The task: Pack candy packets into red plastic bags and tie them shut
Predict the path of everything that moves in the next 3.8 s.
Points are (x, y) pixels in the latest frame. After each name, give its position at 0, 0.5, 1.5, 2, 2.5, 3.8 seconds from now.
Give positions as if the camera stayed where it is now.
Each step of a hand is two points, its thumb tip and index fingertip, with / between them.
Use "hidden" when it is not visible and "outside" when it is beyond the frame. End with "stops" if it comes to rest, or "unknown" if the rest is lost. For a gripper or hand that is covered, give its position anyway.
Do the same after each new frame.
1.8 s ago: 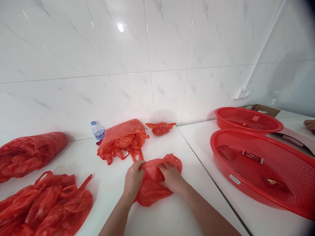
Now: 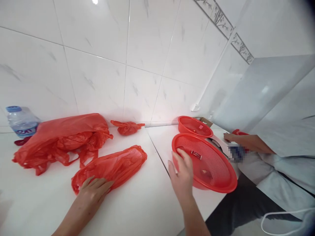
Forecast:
red plastic bag: (112, 168) (113, 169) (114, 172) (118, 171) stops
large red perforated basket: (205, 163) (203, 169) (193, 169) stops
red and white candy packet: (196, 155) (196, 155) hidden hidden (184, 160) (103, 175)
left hand: (107, 187)/(114, 186) (109, 187)/(116, 185) (90, 174)/(85, 166) (93, 176)/(90, 167) (94, 176)/(91, 167) (96, 176)/(92, 165)
right hand: (171, 162)/(172, 153) (185, 199)/(181, 188) unknown

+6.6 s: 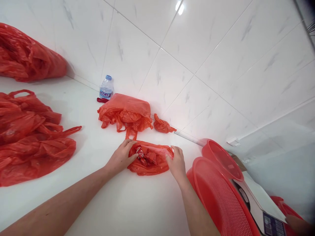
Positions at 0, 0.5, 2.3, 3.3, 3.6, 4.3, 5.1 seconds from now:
red plastic bag: (150, 159) (150, 159) (159, 158) (145, 165) (144, 165) (145, 173) (147, 170)
left hand: (137, 153)/(138, 143) (135, 152)/(128, 140) (135, 150)/(133, 131) (142, 149)/(144, 146) (140, 146)/(143, 146) (147, 158)/(145, 149) (141, 150)/(139, 154)
right hand: (168, 155)/(170, 147) (174, 160)/(173, 158) (174, 177)/(182, 155) (161, 153)/(160, 160) (163, 152)/(160, 159) (153, 153)/(152, 157) (163, 154)/(157, 156)

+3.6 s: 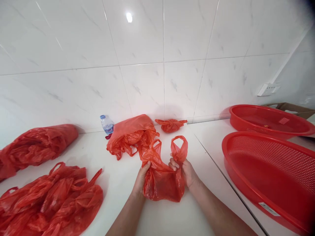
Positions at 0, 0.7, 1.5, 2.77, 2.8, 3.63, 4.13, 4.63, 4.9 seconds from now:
red plastic bag: (163, 178) (168, 186) (170, 182) (170, 183) (170, 183) (172, 192) (171, 185) (179, 170) (174, 169)
left hand: (151, 162)/(156, 159) (164, 170)/(158, 161) (155, 164)/(156, 169) (157, 165)/(156, 170) (157, 166)/(156, 170) (166, 174)/(163, 176) (160, 169)/(158, 171) (156, 167)/(155, 171) (153, 164)/(151, 167)
right hand: (176, 155)/(176, 164) (166, 162)/(169, 166) (177, 157)/(173, 163) (175, 166)/(169, 158) (175, 165)/(169, 158) (171, 165)/(170, 165) (178, 160)/(175, 158) (198, 149)/(203, 148) (197, 149)/(200, 147)

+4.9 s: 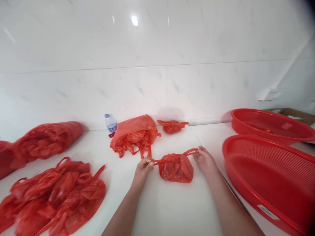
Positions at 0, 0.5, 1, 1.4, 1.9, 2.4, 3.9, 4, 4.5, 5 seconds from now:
red plastic bag: (176, 168) (170, 186) (100, 173) (57, 189) (56, 181) (60, 180) stops
red plastic bag: hidden hidden hidden hidden hidden (145, 146) (160, 146) (165, 145) (168, 147) (167, 156)
left hand: (155, 162)/(154, 165) (175, 191)/(171, 165) (110, 161)/(112, 156) (85, 198)/(70, 181) (84, 182)/(79, 174) (143, 156)/(143, 146) (146, 152)/(150, 150) (145, 152)/(149, 150) (147, 155)/(145, 144) (149, 155)/(148, 157)
right hand: (199, 150)/(202, 148) (173, 172)/(170, 170) (173, 164)/(172, 163) (173, 164)/(172, 165) (172, 163)/(171, 165) (172, 162)/(171, 165) (184, 152)/(181, 152) (191, 151)/(189, 150) (197, 150)/(195, 149) (179, 156)/(176, 152)

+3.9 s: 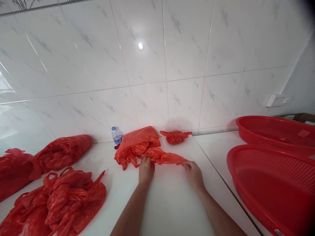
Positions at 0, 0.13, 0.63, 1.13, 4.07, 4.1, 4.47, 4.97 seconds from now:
red plastic bag: (162, 157) (167, 156) (170, 159) (168, 169) (172, 184) (172, 183) (174, 184) (174, 187)
left hand: (148, 164)/(153, 162) (147, 164)/(151, 162) (149, 167)/(147, 156) (150, 167)/(149, 170) (163, 178)/(165, 162) (162, 177)/(163, 161) (161, 195)/(164, 171) (162, 198)/(166, 173)
right hand: (187, 164)/(183, 164) (194, 163)/(191, 162) (199, 162)/(198, 161) (180, 169)/(177, 165) (180, 172)/(179, 177) (180, 172)/(178, 177) (181, 178)/(181, 178) (183, 170)/(183, 175)

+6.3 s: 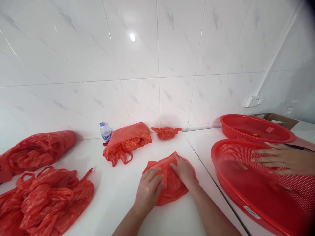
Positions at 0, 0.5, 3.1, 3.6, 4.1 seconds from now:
left hand: (162, 185)/(166, 181) (148, 169)/(146, 165) (151, 169)/(149, 166) stops

